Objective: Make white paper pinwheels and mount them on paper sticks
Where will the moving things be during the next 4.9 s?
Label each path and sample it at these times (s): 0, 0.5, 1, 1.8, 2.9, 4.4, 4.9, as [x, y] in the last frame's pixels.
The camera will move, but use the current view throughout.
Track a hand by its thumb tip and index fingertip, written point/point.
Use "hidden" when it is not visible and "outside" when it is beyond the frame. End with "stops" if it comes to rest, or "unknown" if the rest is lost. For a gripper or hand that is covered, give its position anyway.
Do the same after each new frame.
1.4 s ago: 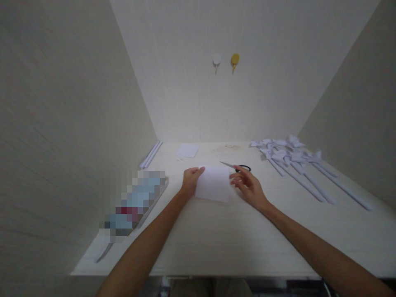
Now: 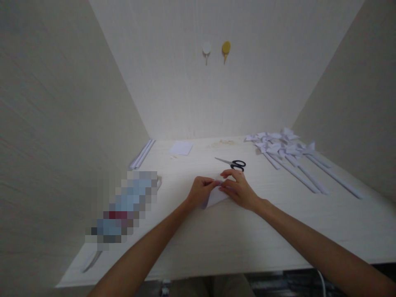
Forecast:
white paper square: [215, 194] [216, 193] [217, 192] [219, 193] [220, 193] [221, 193] [225, 198]
left hand: [220, 182]/[216, 192] [218, 179]/[217, 189] [217, 179]/[223, 181] [221, 184]/[223, 179] [220, 184]/[224, 179] [219, 185]/[218, 170] [222, 190]/[223, 175]

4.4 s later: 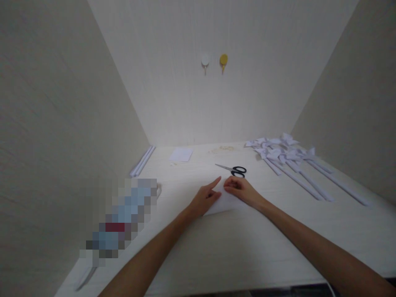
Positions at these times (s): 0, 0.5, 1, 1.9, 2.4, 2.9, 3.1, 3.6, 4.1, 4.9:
white paper square: [223, 201] [226, 206] [227, 194] [230, 197] [228, 197] [219, 194] [219, 194] [216, 198] [216, 188] [218, 190]
left hand: [221, 193]/[219, 177] [224, 198]/[224, 182] [217, 190]/[221, 178] [237, 217]/[240, 200] [244, 227]/[244, 202] [234, 208]/[233, 189] [233, 209]/[229, 186] [223, 211]/[215, 187] [216, 211]/[209, 189] [215, 224]/[213, 198]
right hand: [223, 189]/[226, 189] [222, 193]/[226, 194] [227, 183]/[230, 186] [230, 183]/[231, 187] [229, 184]/[230, 187] [220, 193]/[213, 187] [216, 199]/[210, 189] [213, 215]/[212, 188] [229, 218]/[222, 191] [240, 220]/[231, 194]

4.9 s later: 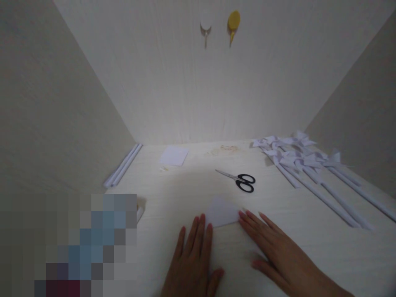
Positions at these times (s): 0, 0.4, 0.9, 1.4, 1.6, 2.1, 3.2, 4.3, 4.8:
white paper square: [221, 213] [220, 221] [217, 222] [216, 226] [216, 228] [219, 229] [219, 227] [219, 228] [219, 211]
left hand: [217, 266]/[214, 227] [225, 277]/[218, 239] [229, 273]/[230, 240] [193, 275]/[198, 240] [191, 276]/[187, 241] [221, 280]/[222, 242] [224, 276]/[222, 240] [205, 285]/[202, 245] [218, 235]/[209, 210]
right hand: [252, 259]/[240, 222] [247, 275]/[235, 235] [254, 276]/[227, 247] [234, 276]/[227, 243] [234, 276]/[227, 243] [225, 289]/[222, 243] [251, 272]/[241, 236] [248, 274]/[240, 239] [228, 225]/[223, 210]

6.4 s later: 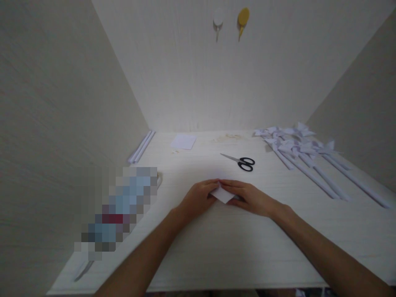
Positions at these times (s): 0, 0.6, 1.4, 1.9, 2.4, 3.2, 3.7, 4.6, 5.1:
white paper square: [222, 193] [220, 188] [220, 184] [226, 191] [234, 197] [238, 204] [236, 203] stops
left hand: [216, 195]/[223, 187] [222, 198]/[218, 178] [214, 191]/[212, 175] [219, 198]/[222, 187] [233, 213]/[235, 195] [227, 219]/[233, 204] unknown
right hand: [228, 202]/[218, 185] [228, 205]/[220, 183] [232, 196]/[225, 196] [239, 196]/[235, 199] [243, 191]/[246, 189] [237, 192]/[236, 193] [235, 189]/[236, 188] stops

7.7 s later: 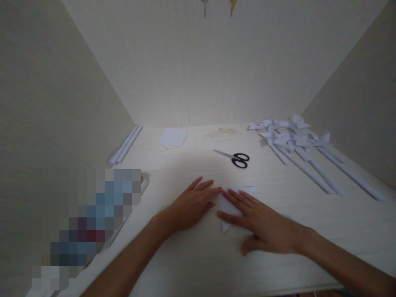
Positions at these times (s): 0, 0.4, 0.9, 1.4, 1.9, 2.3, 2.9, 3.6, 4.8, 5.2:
white paper square: [230, 206] [232, 207] [233, 199] [236, 195] [228, 198] [226, 198] [223, 197] [222, 195] [220, 196] [222, 199]
left hand: [213, 204]/[222, 192] [215, 203]/[223, 192] [223, 210]/[226, 193] [227, 226]/[234, 207] [223, 217]/[221, 195] [245, 257]/[248, 214] outside/[258, 231] [245, 248]/[238, 215] [221, 201]/[209, 181] [221, 206]/[213, 184]
right hand: [243, 254]/[220, 214] [251, 272]/[223, 236] [241, 249]/[231, 210] [250, 217]/[244, 190] [251, 247]/[241, 221] [245, 213]/[235, 197] [234, 195]/[224, 187] [236, 204]/[225, 185] [234, 206]/[220, 192] [233, 205]/[221, 192]

